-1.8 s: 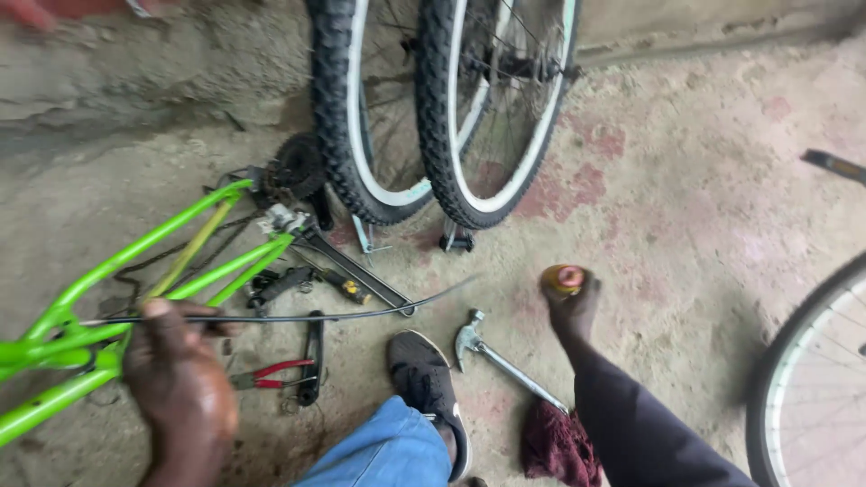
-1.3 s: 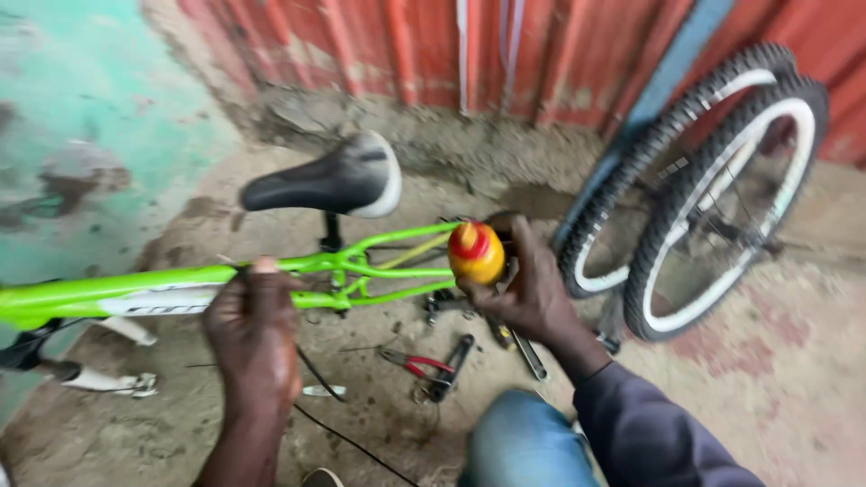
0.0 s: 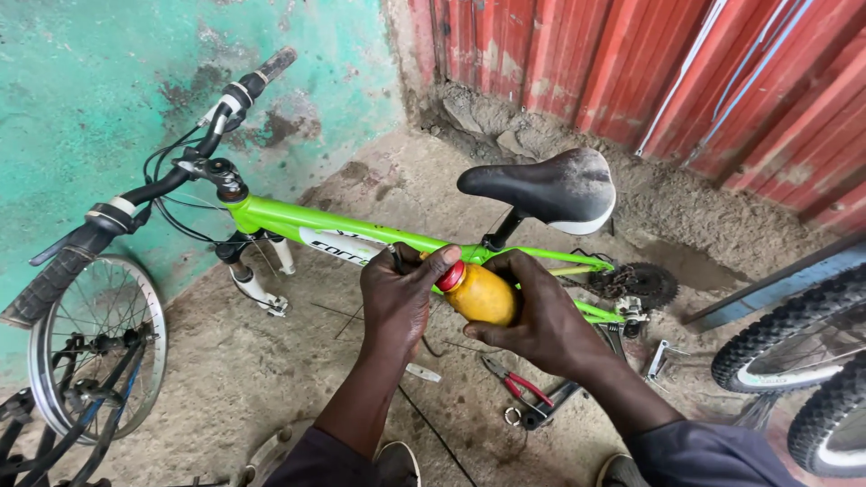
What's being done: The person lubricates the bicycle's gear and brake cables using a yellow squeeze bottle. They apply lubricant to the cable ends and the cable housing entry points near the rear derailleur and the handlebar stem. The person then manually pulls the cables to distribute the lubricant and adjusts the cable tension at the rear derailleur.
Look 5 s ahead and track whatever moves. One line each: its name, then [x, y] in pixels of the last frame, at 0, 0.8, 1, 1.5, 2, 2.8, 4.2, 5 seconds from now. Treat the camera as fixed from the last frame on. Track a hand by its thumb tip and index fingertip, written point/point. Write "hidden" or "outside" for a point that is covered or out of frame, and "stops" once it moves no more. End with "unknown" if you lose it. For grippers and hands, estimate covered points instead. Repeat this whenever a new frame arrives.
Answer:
yellow squeeze bottle with red cap: [476, 291] [499, 290] [516, 298] [526, 282] [562, 302] [522, 230] [628, 157] [673, 144]
black cable housing with metal tip: hidden [426, 315] [414, 299] [376, 310] [446, 332] [453, 346] [522, 348] [550, 356]
left hand: [458, 250]/[436, 264] [411, 238]/[414, 233] [318, 210]/[341, 201] [217, 243]/[260, 229] [340, 274]/[354, 270] [433, 242]/[436, 235] [492, 244]/[511, 242] [570, 264]/[590, 277]
right hand: [467, 337]/[487, 274] [469, 323]/[498, 284] [492, 297]/[504, 290] [517, 288]/[511, 273] [588, 350]/[537, 263] [514, 244]/[517, 219] [686, 126]/[647, 133] [725, 100]/[675, 107]

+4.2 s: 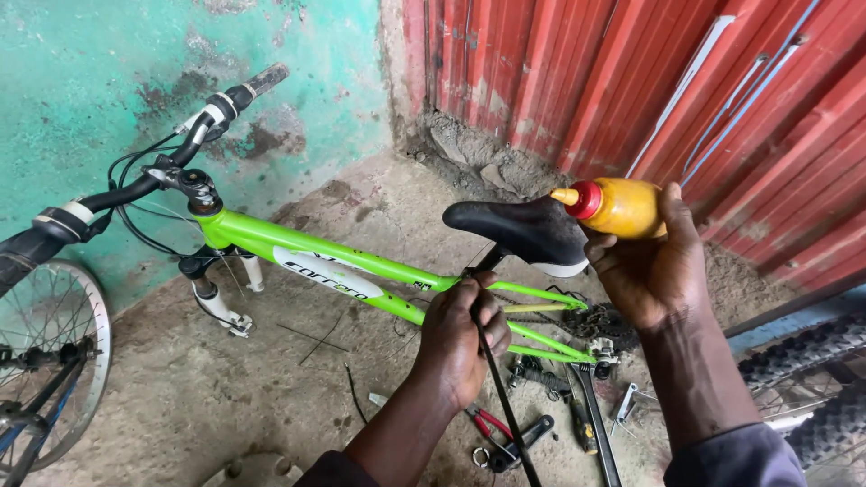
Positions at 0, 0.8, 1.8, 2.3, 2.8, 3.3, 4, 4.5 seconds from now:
yellow squeeze bottle with red cap: [617, 208] [662, 203] [664, 203] [669, 203] stops
black cable housing with metal tip: [501, 392] [533, 408] [534, 426] stops
left hand: [476, 281]/[495, 281] [557, 312]/[576, 325] [559, 320]/[577, 330] stops
right hand: [671, 183]/[633, 185] [712, 164]/[662, 164] [702, 172]/[671, 159] stops

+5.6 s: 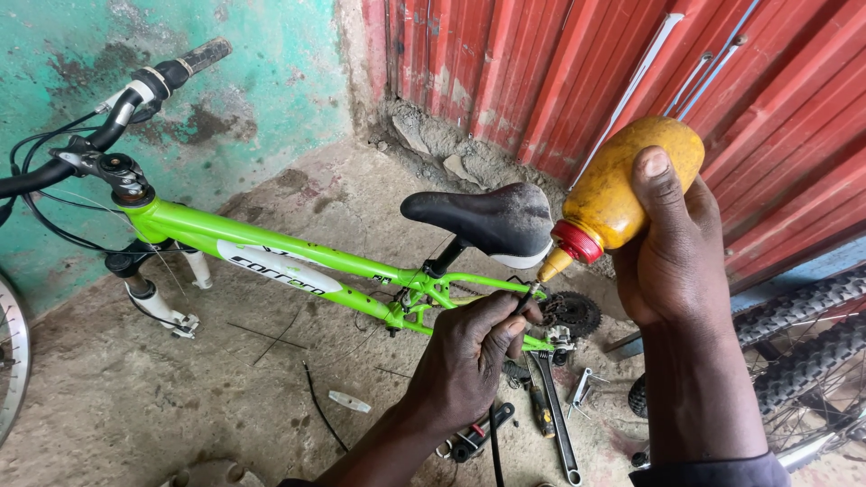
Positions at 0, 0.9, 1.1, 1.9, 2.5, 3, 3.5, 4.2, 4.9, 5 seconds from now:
yellow squeeze bottle with red cap: [626, 189] [628, 189] [625, 190] [439, 307] [447, 375] [455, 373] stops
black cable housing with metal tip: [492, 426] [493, 428] [494, 428] [282, 335] [276, 357] [276, 351] [293, 390] [307, 412] [379, 420] [376, 387]
thin steel inner cable: hidden hidden hidden hidden hidden hidden [299, 340] [364, 306] [433, 270] [418, 300]
left hand: [517, 315]/[537, 324] [520, 314]/[535, 326] [519, 313]/[538, 324] [251, 254]/[274, 268] [264, 275]/[280, 294] [263, 282]/[275, 300] [267, 261]/[290, 274] [373, 297]/[344, 336] [413, 285]/[410, 324] [380, 263]/[396, 262]
right hand: [656, 158]/[629, 148] [657, 158]/[628, 150] [653, 158]/[628, 150] [478, 289]/[438, 288] [435, 386]/[453, 369] [436, 374]/[443, 375] [293, 350]/[288, 368] [407, 373]/[382, 400] [429, 294]/[438, 319] [415, 323]/[411, 343]

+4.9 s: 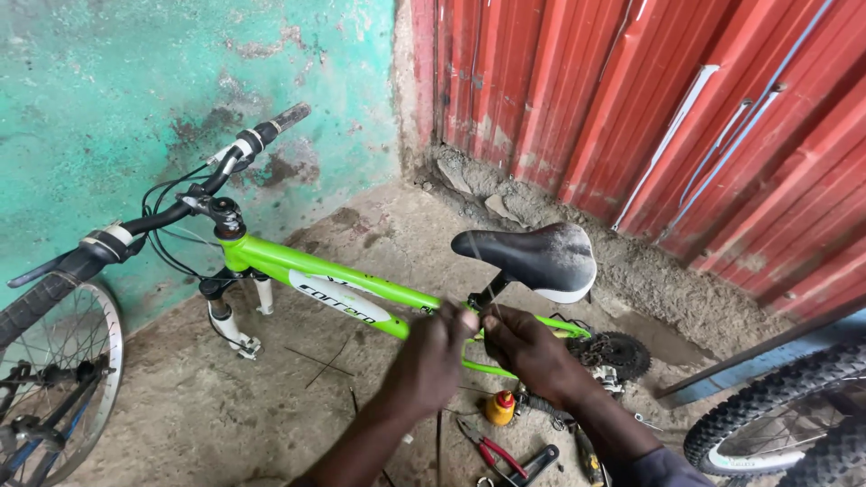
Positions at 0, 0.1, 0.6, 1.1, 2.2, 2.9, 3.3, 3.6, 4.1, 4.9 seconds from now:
black cable housing with metal tip: [438, 433] [436, 402] [426, 398] hidden [334, 381] [335, 361] [345, 362] [338, 359] [326, 355] [337, 356]
thin steel inner cable: [487, 298] [473, 325] [474, 308] [490, 285] [498, 301] [493, 308] [490, 318] [474, 328] [479, 322] [465, 332]
left hand: [471, 310]/[467, 346] [443, 289]/[454, 290] [459, 294]/[472, 312] [405, 283]/[435, 304] [431, 312]/[423, 350] [435, 319]/[432, 341] [445, 321]/[452, 330] [442, 325]/[446, 342] [439, 322]/[439, 338] [443, 325]/[439, 345]
right hand: [483, 319]/[491, 343] [470, 345]/[466, 365] [480, 319]/[475, 318] [515, 291]/[516, 292] [518, 296]/[518, 293] [512, 304]/[514, 303] [513, 317]/[507, 316] [491, 328]/[479, 313] [503, 322]/[501, 315] [481, 325]/[481, 319]

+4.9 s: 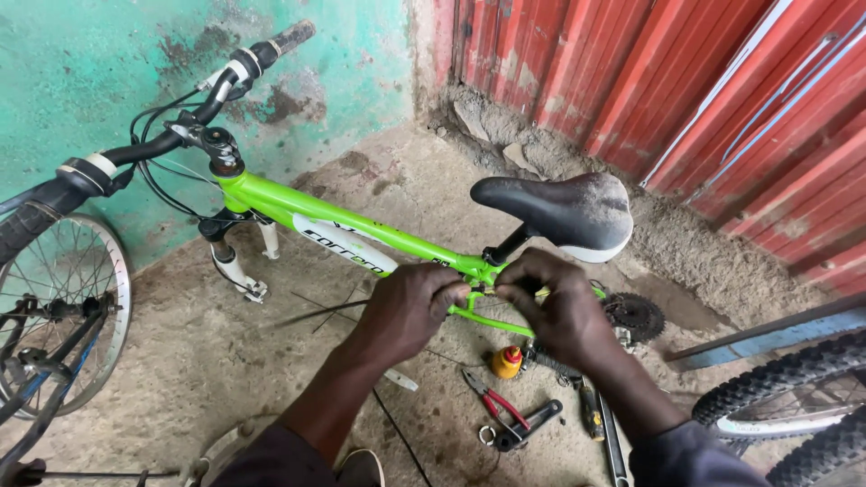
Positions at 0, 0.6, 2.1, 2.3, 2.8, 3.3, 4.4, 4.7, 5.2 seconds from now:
yellow squeeze bottle with red cap: [506, 361] [506, 361] [506, 361] [506, 361] [506, 361] [508, 358] [304, 231] [235, 186] [140, 158]
black cable housing with metal tip: [345, 306] [330, 304] [426, 408] [426, 408] [426, 408] [426, 408] hidden hidden hidden
thin steel inner cable: [484, 289] [488, 279] hidden hidden hidden hidden [206, 182] [191, 183] [195, 183]
left hand: [460, 281]/[455, 302] [450, 278]/[443, 298] [428, 310]/[406, 321] [419, 319]/[410, 332] [415, 327]/[391, 321] [414, 333]/[390, 325] [175, 165]/[182, 167] [164, 184]/[186, 176] [173, 175]/[181, 163]
right hand: [503, 283]/[503, 276] [515, 282]/[511, 276] [540, 376]/[535, 388] [509, 379]/[535, 366] [459, 365]/[461, 364] [496, 365]/[523, 370] [342, 231]/[342, 224] [268, 188]/[290, 173] [171, 176]/[192, 114]

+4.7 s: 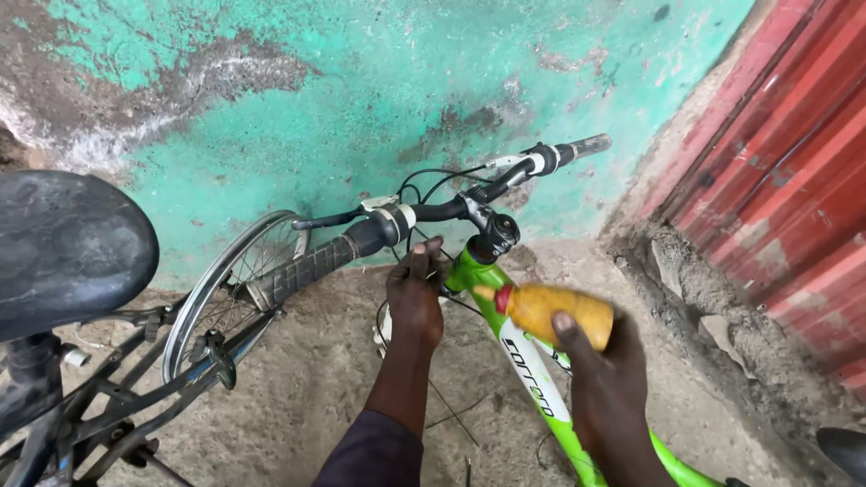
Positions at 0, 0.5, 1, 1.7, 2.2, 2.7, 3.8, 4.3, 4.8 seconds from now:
yellow squeeze bottle with red cap: [555, 314] [484, 243] [471, 250] [469, 255] [477, 267] [492, 311] [569, 312] [568, 320] [548, 317]
thin steel inner cable: [440, 253] [439, 253] [440, 262] [438, 267] [442, 277] [448, 305] [456, 281] [463, 292] [461, 285]
left hand: [420, 246]/[436, 243] [425, 237]/[437, 228] [432, 251]/[436, 234] [431, 255]/[434, 239] [435, 266]/[435, 247] [444, 306]/[444, 288] [462, 289]/[463, 278] [473, 299]/[466, 275] [468, 301]/[463, 277]
right hand: [563, 317]/[581, 304] [468, 260]/[528, 209] [459, 262]/[514, 220] [461, 270]/[514, 227] [478, 283]/[530, 238] [487, 329]/[534, 287] [589, 316]/[594, 310] [586, 325]/[593, 317] [556, 324]/[577, 310]

